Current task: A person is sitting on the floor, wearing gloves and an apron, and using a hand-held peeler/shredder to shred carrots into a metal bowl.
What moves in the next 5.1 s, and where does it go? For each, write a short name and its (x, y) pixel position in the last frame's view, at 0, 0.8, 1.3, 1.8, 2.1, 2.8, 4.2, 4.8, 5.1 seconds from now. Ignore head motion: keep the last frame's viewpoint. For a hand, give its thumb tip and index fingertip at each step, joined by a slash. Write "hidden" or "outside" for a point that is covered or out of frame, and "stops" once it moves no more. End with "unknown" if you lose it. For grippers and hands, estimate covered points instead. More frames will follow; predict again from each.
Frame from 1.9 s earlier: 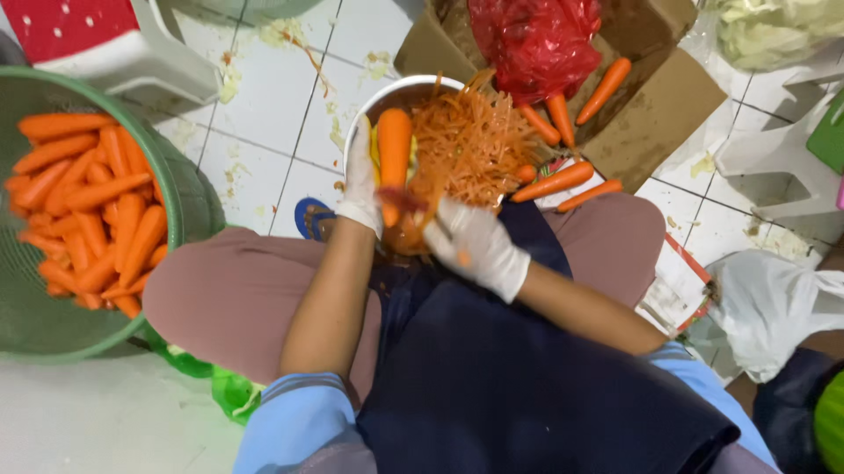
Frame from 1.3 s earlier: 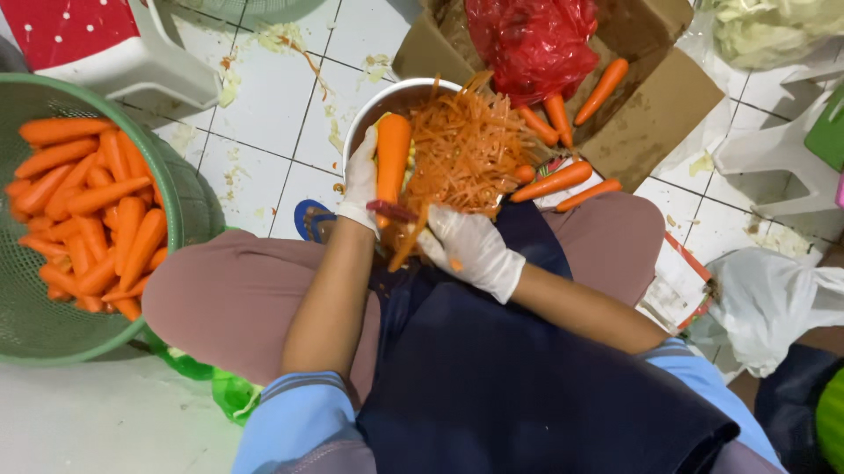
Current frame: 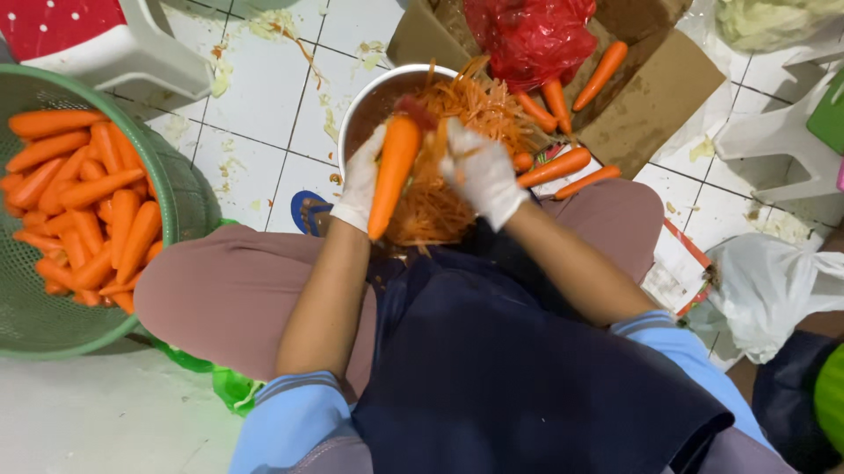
red hand-held peeler: (419, 113) (423, 139) (449, 112) (399, 208) (432, 106) (439, 93) (434, 140) (436, 133) (433, 132)
thick tapered carrot: (393, 174) (391, 174) (383, 164) (379, 155) (398, 181) (397, 173) stops
left hand: (391, 132)/(402, 136) (383, 125)/(403, 113) (373, 126)/(394, 129) (357, 120)/(387, 130) (392, 141)/(423, 154) (393, 134)/(420, 149) (429, 195)/(424, 163) (406, 186)/(408, 162) (410, 189)/(409, 164)
right hand: (444, 156)/(449, 150) (440, 190)/(457, 188) (471, 161)/(480, 157) (421, 234)/(431, 227) (438, 143)/(451, 144) (466, 135)/(471, 135) (445, 178)/(459, 155) (440, 165)/(458, 150) (439, 168)/(455, 167)

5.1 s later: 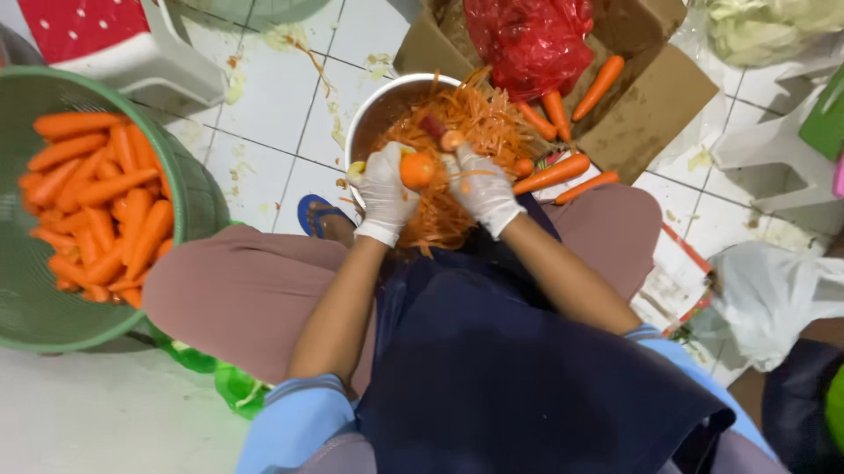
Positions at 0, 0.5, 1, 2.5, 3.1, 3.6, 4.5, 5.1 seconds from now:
red hand-held peeler: (437, 133) (418, 144) (431, 141) (452, 167) (485, 127) (456, 142) (486, 127) (484, 130)
thick tapered carrot: (407, 171) (390, 175) (397, 181) (383, 155) (432, 198) (416, 182) (415, 162) (447, 204)
left hand: (414, 187)/(413, 162) (402, 187)/(394, 166) (403, 198)/(397, 176) (396, 149)/(376, 135) (444, 238)/(445, 196) (418, 209)/(414, 187) (396, 180)/(398, 171) (466, 235)/(460, 221)
right hand: (442, 166)/(457, 167) (427, 177)/(442, 156) (442, 179)/(455, 166) (439, 181)/(453, 167) (460, 160)/(486, 127) (463, 178)/(476, 158) (484, 159)/(501, 147) (455, 168)/(473, 149)

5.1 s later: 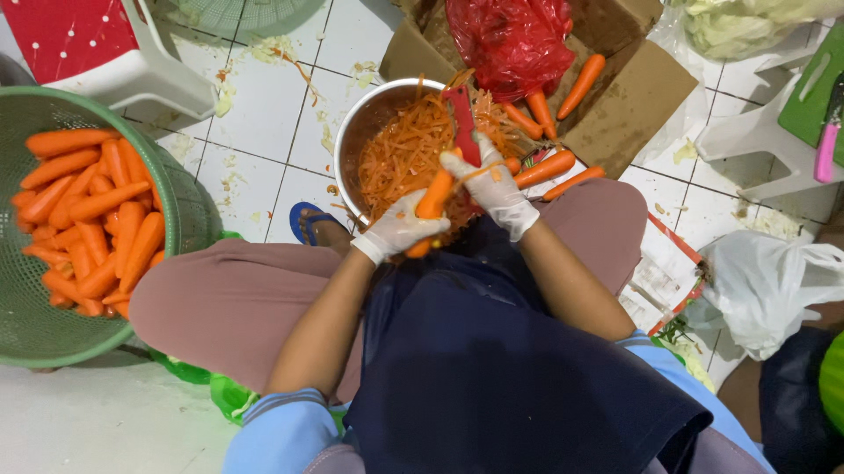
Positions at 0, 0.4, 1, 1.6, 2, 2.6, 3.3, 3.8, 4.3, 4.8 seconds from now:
red hand-held peeler: (464, 129) (447, 136) (544, 150) (507, 127) (411, 124) (395, 143) (397, 119) (387, 152) (374, 190) (368, 208)
thick tapered carrot: (433, 204) (362, 158) hidden hidden hidden hidden hidden hidden hidden hidden
long carrot: (542, 170) (542, 170) (530, 172) (493, 176) (366, 148) (373, 169) (371, 176) (365, 175) (362, 165) (361, 161)
left hand: (452, 233)/(447, 220) (383, 195)/(357, 176) (145, 181)/(146, 155) (448, 163)/(455, 156) (350, 109)/(375, 122) (364, 122)/(387, 136) (357, 141)/(385, 153) (363, 129)/(374, 139) (351, 131)/(369, 142) (344, 134)/(364, 143)
right hand: (438, 167)/(455, 148) (450, 160)/(458, 151) (547, 210)/(509, 180) (526, 184)/(504, 138) (427, 166)/(437, 147) (414, 178)/(426, 178) (422, 171)/(424, 165) (408, 196)/(419, 186) (399, 208)/(407, 192) (389, 230)/(413, 235)

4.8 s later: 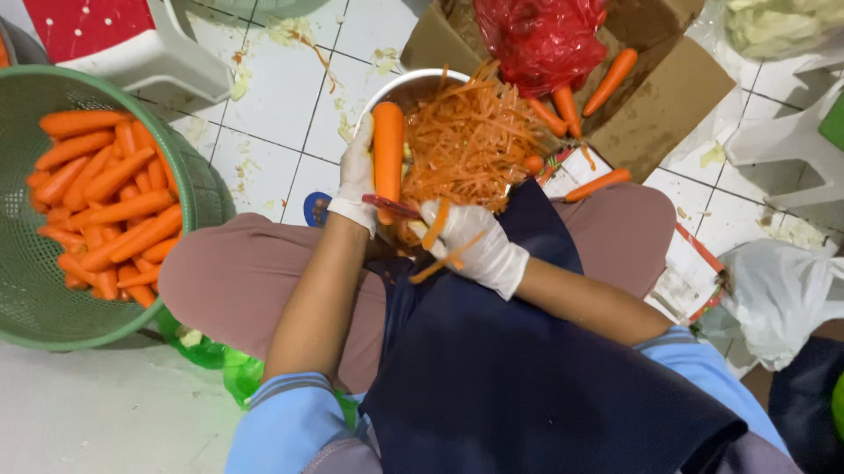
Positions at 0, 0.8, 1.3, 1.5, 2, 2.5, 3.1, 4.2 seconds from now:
red hand-held peeler: (393, 208) (434, 96) (414, 132) (433, 98) (436, 96) (418, 111) (423, 113) (401, 214)
long carrot: (388, 158) (399, 178) (389, 174) (395, 174) (403, 187) (391, 177) (398, 180) (395, 169)
left hand: (369, 127)/(389, 137) (392, 137)/(412, 136) (384, 133)/(398, 140) (382, 128)/(409, 136) (396, 139)/(419, 153) (386, 133)/(410, 146) (391, 136)/(420, 144) (384, 135)/(414, 145)
right hand: (414, 231)/(438, 238) (443, 130)/(452, 117) (426, 172)/(438, 165) (445, 140)/(453, 144) (452, 140)/(457, 139) (442, 171)/(451, 162) (440, 163)/(448, 146) (427, 240)/(440, 233)

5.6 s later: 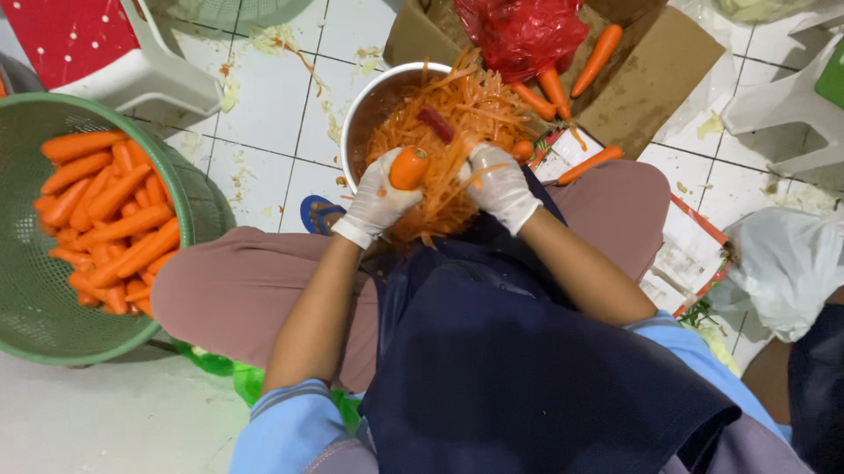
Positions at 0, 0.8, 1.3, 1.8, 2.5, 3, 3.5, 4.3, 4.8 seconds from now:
red hand-held peeler: (438, 128) (411, 153) (398, 135) (409, 139) (420, 139) (441, 138) (412, 136) (438, 140) (453, 159)
long carrot: (406, 172) (376, 169) (369, 166) (369, 173) (366, 172) (372, 164) (387, 162) (406, 188) (370, 142)
left hand: (430, 199)/(425, 164) (386, 177)/(387, 155) (374, 173)/(377, 156) (382, 180)/(381, 159) (374, 165)/(380, 163) (376, 173)/(375, 159) (398, 180)/(388, 161) (429, 211)/(431, 186) (350, 130)/(354, 114)
right hand: (448, 166)/(459, 161) (419, 188)/(430, 172) (408, 171)/(422, 145) (420, 173)/(436, 151) (434, 176)/(444, 153) (447, 181)/(451, 154) (423, 173)/(434, 146) (434, 169)/(450, 150) (431, 176)/(435, 162)

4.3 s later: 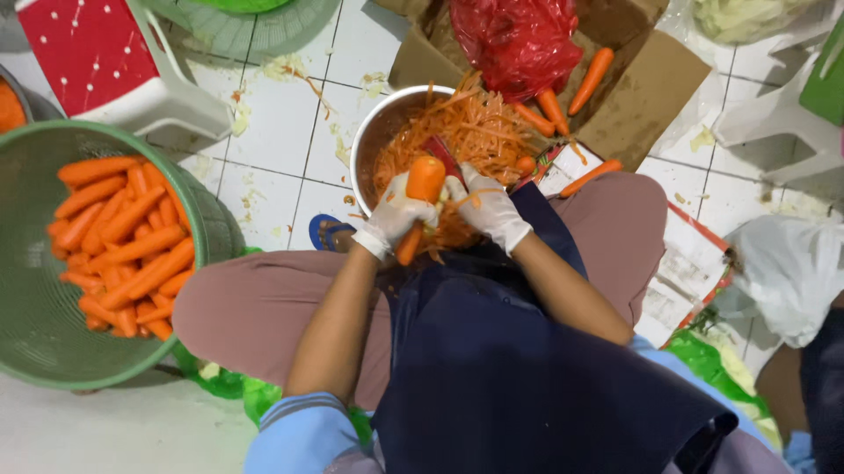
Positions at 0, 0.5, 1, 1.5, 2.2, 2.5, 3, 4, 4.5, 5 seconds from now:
red hand-held peeler: (446, 159) (463, 176) (484, 170) (467, 152) (435, 160) (464, 137) (436, 163) (435, 151) (401, 125) (519, 126)
long carrot: (418, 204) (385, 160) (429, 238) (416, 194) (413, 207) (417, 206) (415, 199) (394, 212) (242, 200) (88, 246)
left hand: (441, 226)/(441, 201) (367, 150)/(369, 135) (454, 252)/(464, 230) (423, 206)/(416, 191) (429, 204)/(407, 179) (430, 206)/(408, 181) (436, 200)/(420, 175) (413, 196)/(421, 190) (227, 191)/(231, 162) (43, 282)/(45, 274)
right hand: (443, 186)/(457, 168) (442, 192)/(445, 180) (455, 220)/(460, 191) (469, 181)/(479, 172) (454, 186)/(458, 165) (472, 172)/(477, 153) (449, 194)/(454, 175) (447, 186)/(454, 169) (403, 151)/(403, 135) (514, 162)/(514, 161)

